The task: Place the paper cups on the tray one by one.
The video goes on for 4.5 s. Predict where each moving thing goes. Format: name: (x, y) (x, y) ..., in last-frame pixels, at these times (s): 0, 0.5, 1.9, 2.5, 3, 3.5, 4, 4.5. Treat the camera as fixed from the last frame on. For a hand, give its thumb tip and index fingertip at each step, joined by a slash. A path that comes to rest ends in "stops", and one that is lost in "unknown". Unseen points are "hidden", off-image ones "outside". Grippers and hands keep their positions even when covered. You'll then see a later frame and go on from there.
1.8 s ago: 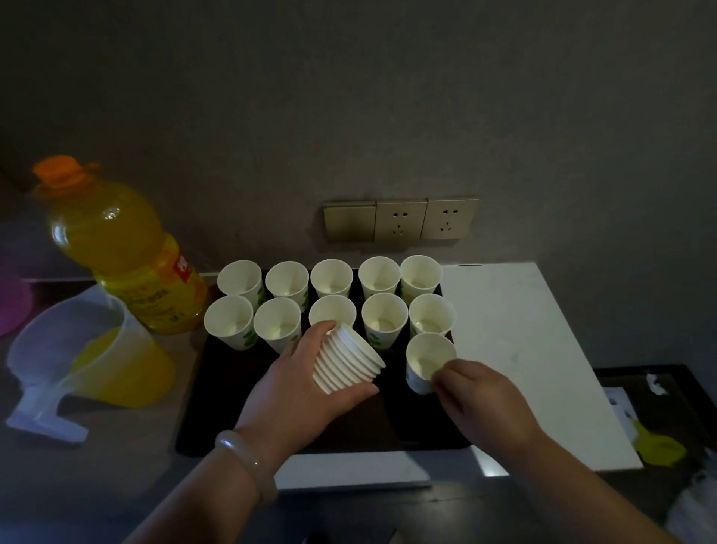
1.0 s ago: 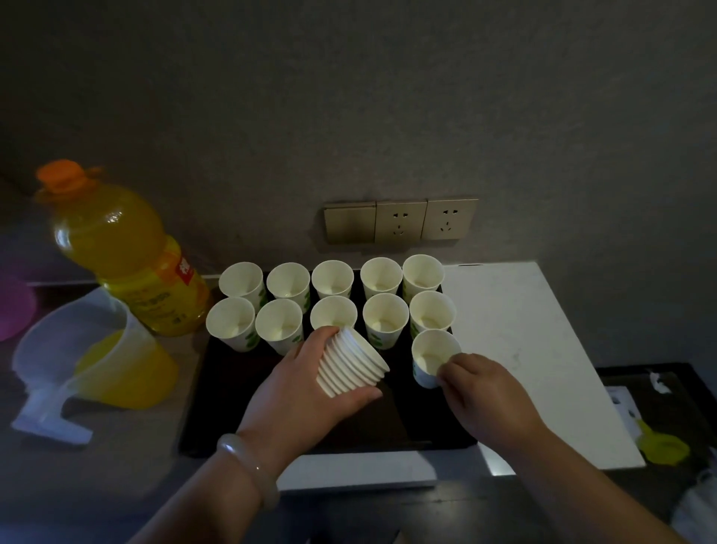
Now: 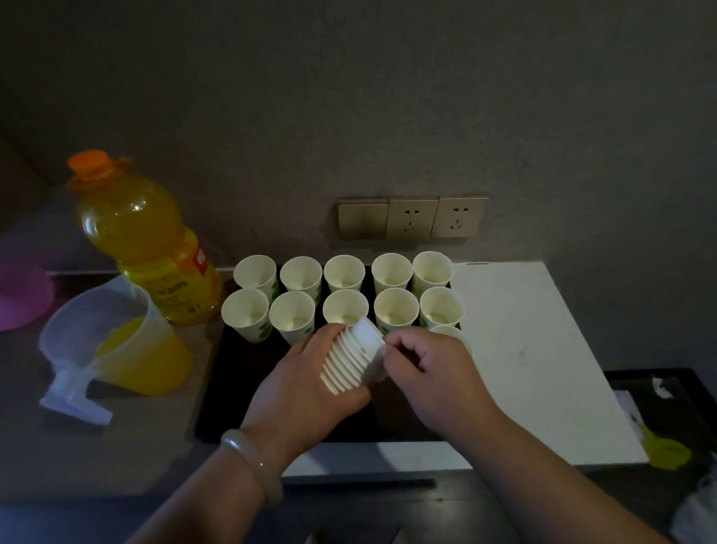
stack of white paper cups: (345, 362) (318, 364) (305, 374) (294, 374) (277, 370) (262, 369) stops
white paper cup with green print: (369, 341) (397, 342) (392, 357) (398, 355) stops
white paper cup with green print: hidden hidden hidden (310, 357) (312, 339) (342, 351) (347, 358) (346, 358)
left hand: (374, 386)/(353, 331) (349, 388)/(314, 327) (336, 404)/(304, 332) (318, 401)/(302, 337) (307, 393)/(283, 336) (292, 389)/(260, 333) stops
right hand: (381, 347)/(378, 366) (403, 368)/(411, 370) (367, 375)/(368, 345) (307, 361)/(305, 379) (325, 331)/(320, 342) (351, 388)/(352, 382) (355, 391)/(358, 389) (346, 390)/(353, 389)

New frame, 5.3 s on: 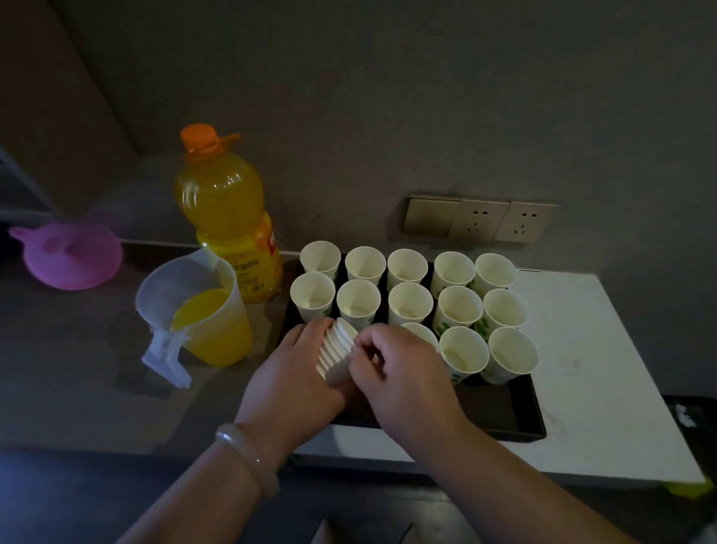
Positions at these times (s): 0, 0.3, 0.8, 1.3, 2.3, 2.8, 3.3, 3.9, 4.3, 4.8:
stack of white paper cups: (334, 352) (331, 350) (300, 359) (293, 361) (267, 366) (254, 371) stops
white paper cup with green print: (347, 339) (343, 329) (348, 340) (342, 346) (299, 337) stops
white paper cup with green print: hidden hidden hidden hidden (313, 300) (294, 331) (296, 341) (297, 339) (284, 338) (284, 335)
left hand: (359, 375)/(343, 320) (356, 373)/(336, 310) (332, 377)/(295, 328) (325, 380)/(289, 332) (301, 379)/(267, 336) (289, 384)/(250, 339) (291, 382)/(252, 334) (291, 387)/(252, 341) (289, 394)/(252, 345) (289, 392)/(262, 340)
right hand: (350, 346)/(349, 348) (360, 335)/(360, 336) (367, 381)/(366, 372) (364, 391)/(362, 375) (340, 290)/(344, 307) (324, 367)/(317, 359) (317, 375)/(319, 369) (317, 374)/(317, 369) (276, 354)/(282, 336) (264, 362)/(266, 380)

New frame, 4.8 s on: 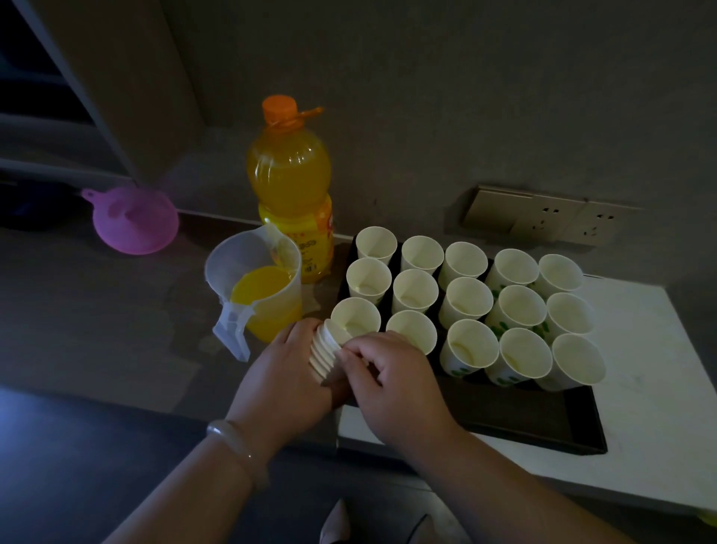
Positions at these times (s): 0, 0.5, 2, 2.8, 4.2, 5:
stack of white paper cups: (323, 354) (293, 361) (315, 358) (322, 358) (317, 359) (375, 339)
white paper cup with green print: (411, 334) (411, 334) (411, 337) hidden hidden (428, 331)
white paper cup with green print: (355, 319) (355, 319) (355, 319) (356, 317) (357, 314) (376, 316)
white paper cup with green print: (337, 341) (376, 344) (353, 363) stops
left hand: (358, 377)/(330, 322) (325, 375)/(287, 333) (349, 379)/(311, 333) (355, 380)/(321, 332) (349, 381)/(312, 332) (408, 361)/(380, 298)
right hand: (341, 345)/(338, 363) (389, 359)/(389, 356) (418, 380)/(417, 364) (381, 340)/(372, 330) (377, 332)/(365, 324) (404, 335)/(401, 343)

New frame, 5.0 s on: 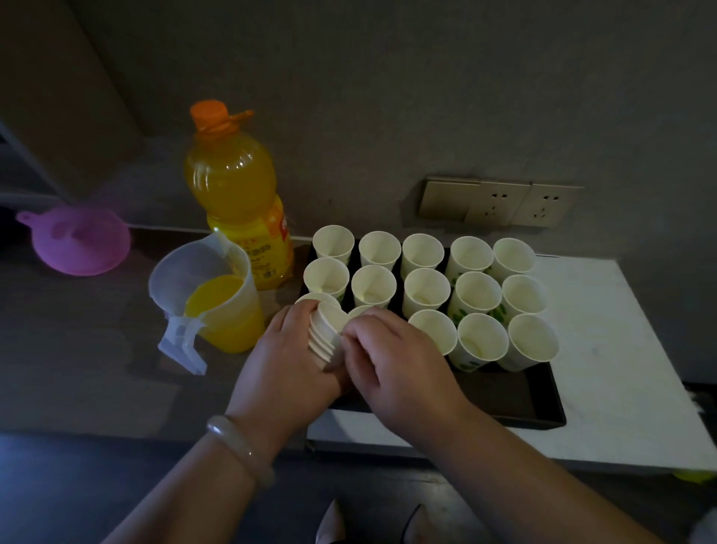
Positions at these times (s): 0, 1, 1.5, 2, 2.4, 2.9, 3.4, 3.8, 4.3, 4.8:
stack of white paper cups: (323, 340) (290, 348) (292, 355) (293, 353) (295, 351) (293, 350) (299, 352) (360, 346) (368, 336) (342, 327)
white paper cup with green print: (364, 315) (364, 315) (364, 315) (364, 315) (367, 326) (371, 323) (373, 327) (395, 320) stops
white paper cup with green print: (335, 326) (367, 370) (364, 373) (370, 375) stops
white paper cup with green print: hidden hidden hidden hidden hidden hidden hidden (371, 334) (381, 323) (451, 301)
left hand: (356, 358)/(326, 298) (328, 359)/(280, 306) (330, 369)/(280, 315) (331, 369)/(283, 315) (336, 370)/(290, 315) (330, 367)/(287, 315) (340, 372)/(296, 318) (399, 363)/(365, 297) (403, 347)/(369, 296) (383, 337)/(336, 286)
right hand: (344, 333)/(346, 341) (376, 409)/(372, 400) (371, 411)/(376, 405) (384, 367)/(379, 353) (386, 341)/(381, 334) (396, 338)/(388, 321) (401, 342)/(383, 316) (374, 345)/(368, 350) (393, 334)/(386, 343) (472, 317)/(475, 321)

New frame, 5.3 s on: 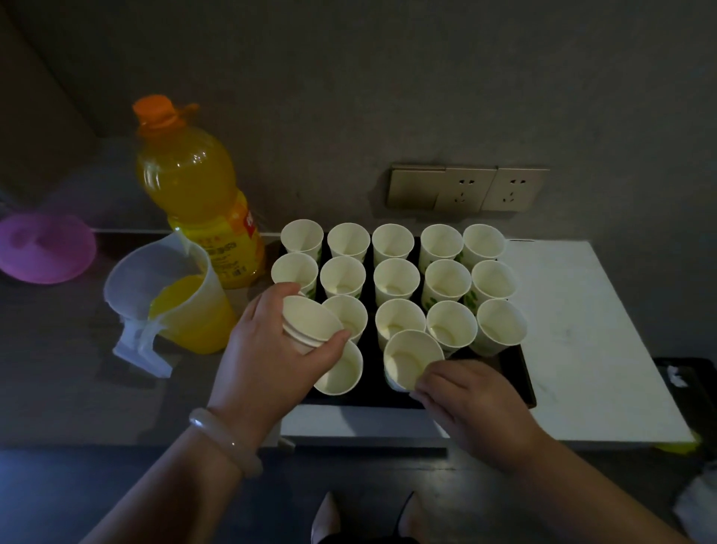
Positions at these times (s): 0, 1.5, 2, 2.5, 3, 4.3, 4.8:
stack of white paper cups: (309, 325) (370, 324) (389, 313) (374, 328) (386, 321) (395, 328) (422, 330)
white paper cup with green print: hidden (380, 314) (404, 300) (476, 264) (484, 357) (448, 367) (461, 367)
left hand: (348, 337)/(304, 287) (399, 344)/(373, 267) (418, 332)/(393, 262) (415, 347)/(376, 271) (431, 341)/(384, 267) (436, 357)/(397, 281) (462, 364)/(426, 278)
right hand: (414, 387)/(418, 388) (366, 336)/(371, 351) (412, 314)/(408, 340) (519, 260)/(508, 275) (495, 384)/(492, 376) (471, 409)/(463, 401) (456, 361)/(446, 322)

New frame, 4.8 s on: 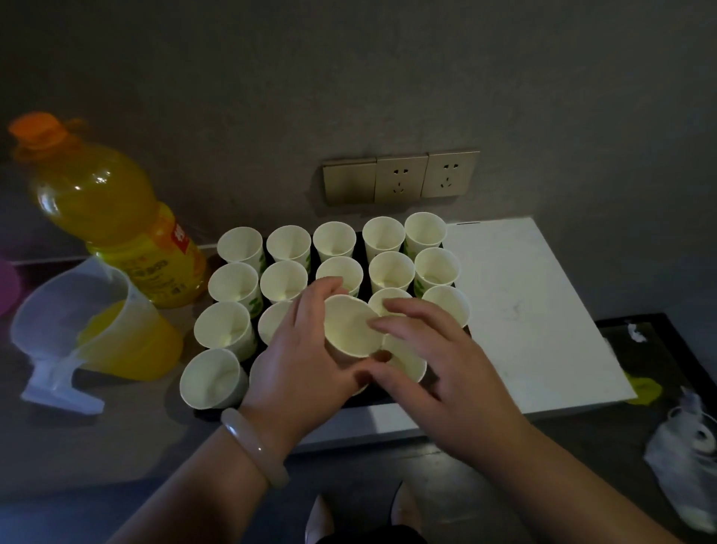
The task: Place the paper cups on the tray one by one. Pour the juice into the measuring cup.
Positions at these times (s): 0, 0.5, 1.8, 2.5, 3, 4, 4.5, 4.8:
stack of white paper cups: (352, 330) (455, 307) (457, 357) (447, 351) (447, 351) (447, 351) (447, 351) hidden
left hand: (389, 360)/(345, 277) (403, 359)/(361, 272) (373, 346)/(354, 292) (351, 344)/(330, 297) (321, 347)/(302, 303) (55, 362)/(39, 322) (36, 354)/outside outside
right hand: (374, 360)/(367, 321) (464, 330)/(464, 320) (450, 383)/(461, 384) (436, 335)/(452, 301) (435, 332)/(447, 286) (158, 344)/(164, 345) (82, 233)/(92, 216) outside/(28, 60)

